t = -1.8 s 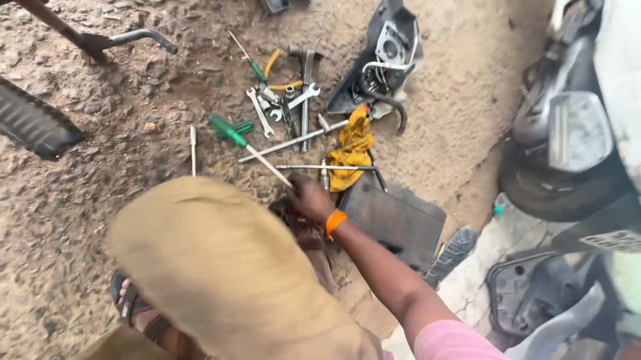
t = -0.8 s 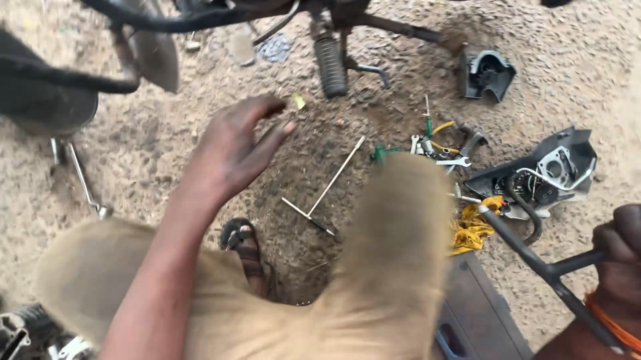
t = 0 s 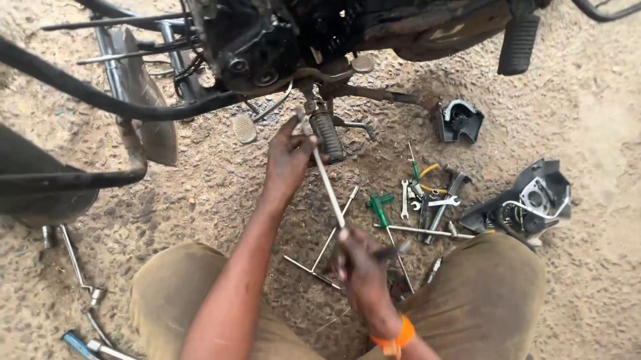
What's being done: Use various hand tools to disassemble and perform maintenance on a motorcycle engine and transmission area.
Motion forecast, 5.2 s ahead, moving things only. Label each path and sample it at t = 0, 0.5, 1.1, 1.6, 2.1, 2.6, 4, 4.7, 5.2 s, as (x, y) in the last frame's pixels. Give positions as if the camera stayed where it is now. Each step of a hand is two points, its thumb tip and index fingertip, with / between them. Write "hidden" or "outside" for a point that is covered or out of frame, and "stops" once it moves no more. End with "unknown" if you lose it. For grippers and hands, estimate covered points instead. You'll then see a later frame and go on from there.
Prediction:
long T-handle socket wrench with black handle: (332, 195) (348, 159) (343, 113) (331, 116) (345, 107) (344, 105) (303, 94) (317, 114) (319, 102)
left hand: (306, 143)/(294, 120) (334, 138)/(327, 118) (326, 111)/(310, 88) (450, 213)/(406, 212) (391, 164)/(379, 157) (354, 137)/(335, 98) (352, 207)/(344, 192) (348, 202)/(350, 201) (347, 155)/(343, 151)
right hand: (332, 243)/(326, 224) (341, 209)/(333, 200) (341, 186)/(327, 174) (324, 202)/(315, 193) (347, 187)/(341, 184) (354, 178)/(336, 163) (401, 167)/(401, 192) unknown

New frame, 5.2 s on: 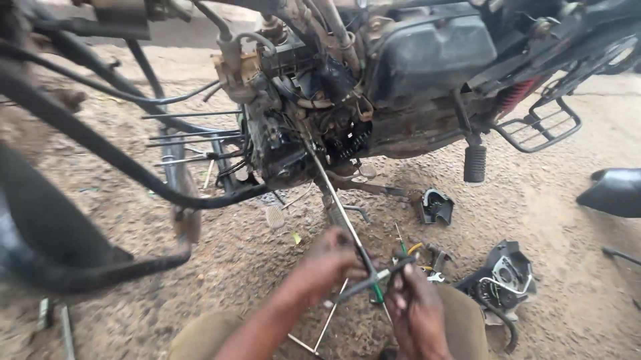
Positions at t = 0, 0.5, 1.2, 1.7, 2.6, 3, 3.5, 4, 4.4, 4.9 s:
long T-handle socket wrench with black handle: (340, 210) (339, 205) (333, 215) (333, 217) (331, 221) (330, 213) (327, 229) (297, 223) (293, 231) (287, 222)
left hand: (366, 253)/(360, 248) (357, 198)/(364, 213) (350, 193)/(347, 204) (333, 172)/(336, 184) (332, 176)/(332, 180) (327, 174)/(327, 184) (315, 167)/(324, 183) (288, 151)/(294, 170) (309, 172)/(256, 159) (342, 290)/(330, 284)
right hand: (406, 270)/(391, 260) (337, 346)/(348, 356) (395, 284)/(393, 271) outside outside outside (343, 339)/(363, 294) (346, 297)/(342, 277) (333, 303)/(328, 281) (347, 268)/(347, 288)

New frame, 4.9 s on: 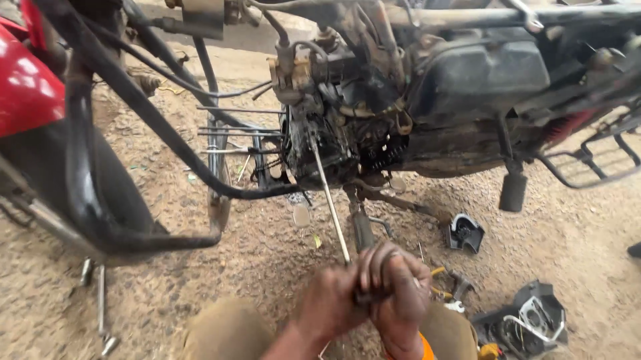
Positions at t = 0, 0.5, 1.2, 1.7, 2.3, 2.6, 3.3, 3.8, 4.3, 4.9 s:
long T-handle socket wrench with black handle: (334, 215) (347, 219) (345, 211) (338, 221) (334, 212) (338, 213) (341, 208) (332, 217) (340, 218) (339, 220)
left hand: (374, 291)/(364, 283) (392, 276)/(371, 261) (354, 260)/(360, 258) (359, 201)/(360, 211) (328, 168)/(343, 188) (331, 163)/(343, 185) (342, 158)/(341, 176) (325, 152)/(327, 169) (363, 207)/(361, 225) (349, 182)/(349, 188)

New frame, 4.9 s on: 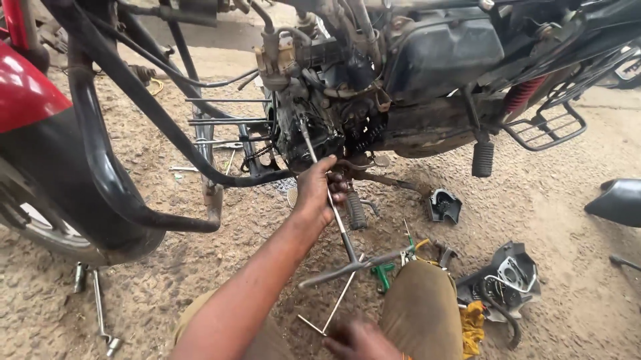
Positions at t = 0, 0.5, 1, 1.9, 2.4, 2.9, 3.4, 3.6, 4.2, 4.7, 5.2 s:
long T-handle socket wrench with black handle: (329, 193) (320, 201) (314, 211) (309, 205) (309, 205) (308, 204) (307, 207) (305, 198) (316, 191) (285, 206) (308, 207)
left hand: (333, 158)/(334, 164) (315, 153)/(318, 166) (313, 169)/(315, 180) (312, 165)/(318, 178) (310, 163)/(314, 176) (318, 217)/(296, 170) (343, 267)/(336, 259) (349, 262)/(341, 255) (366, 258)/(357, 241) (332, 252)/(317, 242) (309, 194)/(301, 174)
right hand: (325, 340)/(337, 338) (313, 333)/(316, 331) (340, 291)/(326, 271) (330, 279)/(321, 282) (325, 277)/(319, 265) (320, 275)/(317, 264) (336, 257)/(342, 256) (328, 244)/(338, 265) (279, 305)/(288, 280) (348, 282)/(355, 261) (341, 283)/(336, 266)

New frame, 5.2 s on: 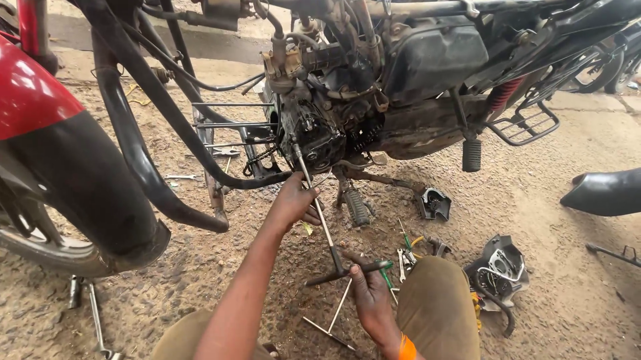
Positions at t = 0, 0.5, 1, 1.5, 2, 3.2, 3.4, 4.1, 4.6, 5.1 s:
long T-handle socket wrench with black handle: (316, 202) (318, 199) (321, 203) (318, 204) (319, 201) (319, 206) (321, 204) (320, 206) (320, 208) (319, 225)
left hand: (316, 189)/(306, 172) (318, 184)/(313, 173) (340, 199)/(336, 205) (336, 191)/(336, 200) (324, 175)/(324, 184) (332, 190)/(333, 196) (336, 194)/(338, 203) (328, 180)/(326, 187) (322, 180)/(321, 186) (308, 195)/(318, 201)
right hand: (352, 270)/(345, 256) (353, 264)/(338, 266) (347, 269)/(339, 261) (358, 284)/(354, 272) (355, 279)/(341, 294) (353, 271)/(342, 266) (363, 265)/(369, 253) (310, 352)/(324, 356) (319, 328)/(321, 342) (343, 299)/(334, 289)

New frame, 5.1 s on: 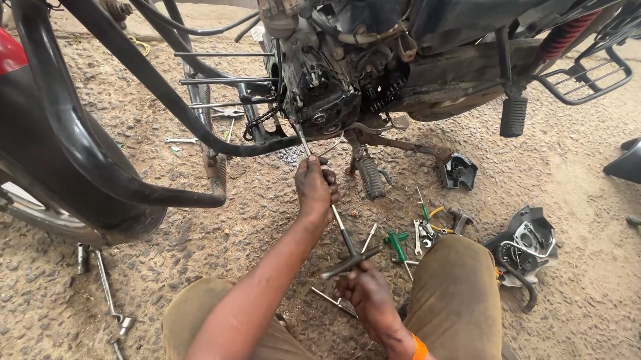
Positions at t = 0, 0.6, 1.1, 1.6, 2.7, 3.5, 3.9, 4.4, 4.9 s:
long T-handle socket wrench with black handle: (325, 192) (317, 187) (313, 186) (313, 182) (314, 170) (314, 191) (314, 185) (318, 183) (320, 181)
left hand: (314, 158)/(325, 165) (305, 153)/(320, 153) (306, 158)/(317, 154) (334, 270)/(341, 227) (355, 273)/(343, 261) (331, 192)/(333, 197) (333, 180)/(334, 185) (330, 159)/(331, 171) (325, 153)/(332, 159)
right hand: (350, 275)/(340, 263) (351, 253)/(339, 259) (344, 250)/(331, 247) (346, 249)/(337, 239) (183, 288)/(209, 273) (307, 313)/(322, 306) (348, 251)/(335, 254) (344, 263)/(341, 281) (317, 323)/(328, 313)

